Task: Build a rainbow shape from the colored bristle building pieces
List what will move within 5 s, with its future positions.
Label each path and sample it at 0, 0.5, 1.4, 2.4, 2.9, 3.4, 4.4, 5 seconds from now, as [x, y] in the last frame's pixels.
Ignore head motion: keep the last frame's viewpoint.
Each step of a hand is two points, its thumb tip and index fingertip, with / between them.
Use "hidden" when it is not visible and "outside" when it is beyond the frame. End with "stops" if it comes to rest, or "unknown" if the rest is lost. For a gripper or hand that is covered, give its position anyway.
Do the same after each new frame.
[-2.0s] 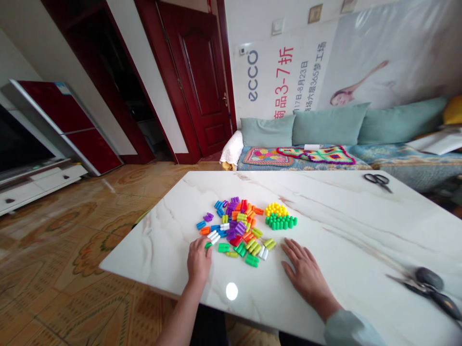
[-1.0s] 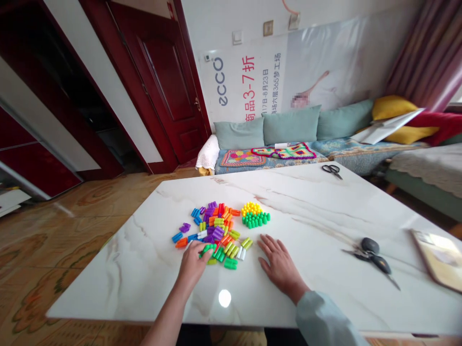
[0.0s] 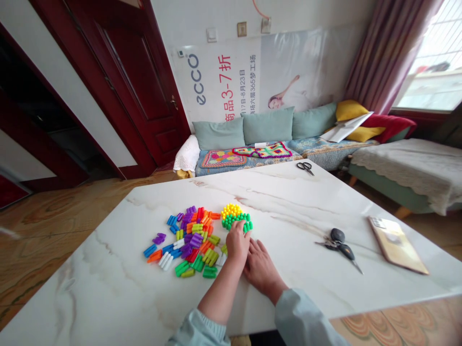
green building piece: [198, 263] [198, 263] [198, 263] [187, 264] [186, 247] [223, 228] [229, 229] hidden
left hand: [248, 231]/[247, 224] [257, 237]/[262, 234] [196, 271]/[202, 262] [184, 269]/[185, 262] [181, 255]/[181, 252] [221, 234]/[223, 231] [229, 235]/[227, 235] [218, 258]/[220, 248]

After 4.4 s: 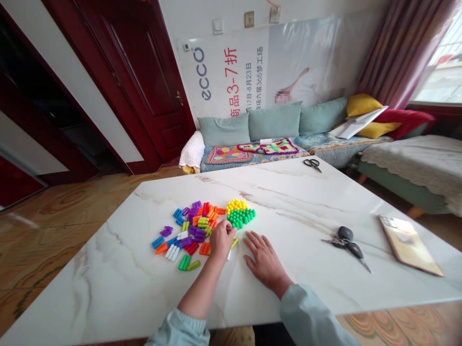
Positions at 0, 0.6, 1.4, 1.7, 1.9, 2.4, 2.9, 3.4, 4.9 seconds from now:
green building piece: [204, 266] [204, 266] [204, 266] [204, 266] [204, 266] [204, 266] [202, 261] [201, 258] [175, 256]
narrow lime building piece: [193, 265] [193, 265] [193, 265] [196, 267] [199, 266] [200, 266] hidden hidden [200, 277]
left hand: [235, 229]/[233, 230] [224, 251]/[227, 241] [199, 266]/[191, 255] [203, 266]/[198, 255] [203, 263]/[203, 259] [207, 261]/[203, 250] [205, 262]/[213, 251] [205, 258]/[209, 252] [181, 257]/[179, 254]

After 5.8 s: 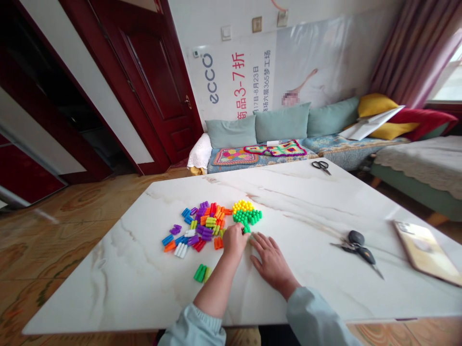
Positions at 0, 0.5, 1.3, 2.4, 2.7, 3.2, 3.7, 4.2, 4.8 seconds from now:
green building piece: [200, 273] [200, 273] [200, 273] [200, 273] [200, 274] [196, 253] [243, 262] [246, 257] [246, 258]
narrow lime building piece: [207, 275] [207, 275] [207, 275] [207, 275] [207, 270] [201, 248] [211, 261] [211, 261] hidden
left hand: [248, 234]/[244, 231] [247, 235]/[246, 229] [246, 237]/[252, 232] [215, 267]/[210, 248] [206, 273]/[208, 261] [198, 253]/[201, 247] [242, 262]/[243, 264] [245, 259]/[247, 251] [230, 270]/[234, 257]
right hand: [254, 257]/[249, 241] [254, 257]/[249, 241] [254, 258]/[249, 241] [253, 256]/[250, 240] [253, 256]/[250, 240] [253, 256]/[250, 241] [249, 260]/[247, 241] [251, 260]/[248, 255] [257, 258]/[253, 252]

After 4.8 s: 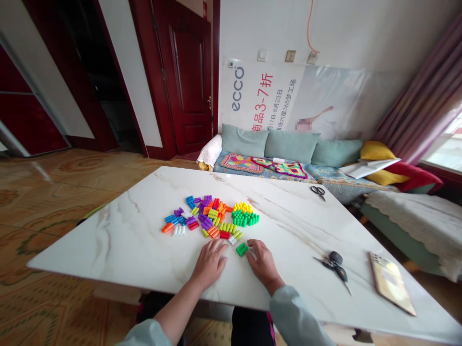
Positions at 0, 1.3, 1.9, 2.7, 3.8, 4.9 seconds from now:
green building piece: [242, 249] [257, 237] [251, 227] [253, 221] hidden hidden
green building piece: hidden hidden hidden hidden [208, 221] [237, 254]
left hand: [224, 259]/[229, 248] [224, 259]/[229, 248] [224, 260]/[228, 248] [224, 259]/[228, 248] [205, 229]/[207, 227] [235, 255]/[239, 249]
right hand: [249, 253]/[247, 247] [261, 239]/[260, 239] [255, 228]/[254, 230] [247, 239]/[245, 233] [246, 255]/[243, 241] [244, 255]/[240, 255]

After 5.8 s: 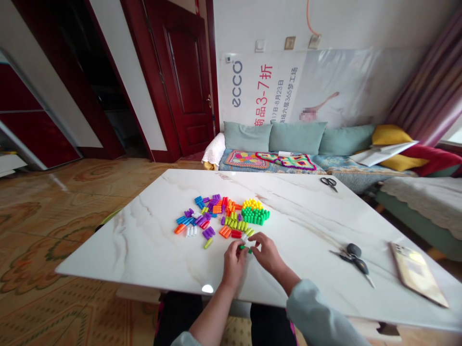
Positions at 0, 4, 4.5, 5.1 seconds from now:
right hand: [255, 244]/[249, 238] [258, 255]/[258, 238] stops

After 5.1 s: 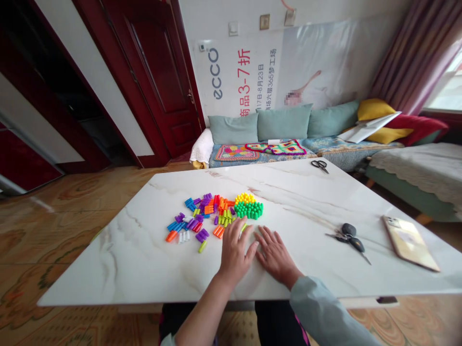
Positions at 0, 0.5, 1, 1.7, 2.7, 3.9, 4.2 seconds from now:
lime building piece: [244, 229] [232, 242] [221, 243] [218, 223] [233, 226] [241, 219] [243, 218]
red building piece: [223, 236] [215, 240] [207, 244] [196, 250] stops
left hand: [257, 247]/[255, 229] [232, 261]/[237, 247] [215, 248]/[221, 239] [217, 226]/[219, 222] [233, 229]/[233, 225] [240, 224]/[239, 219] [241, 221]/[239, 218]

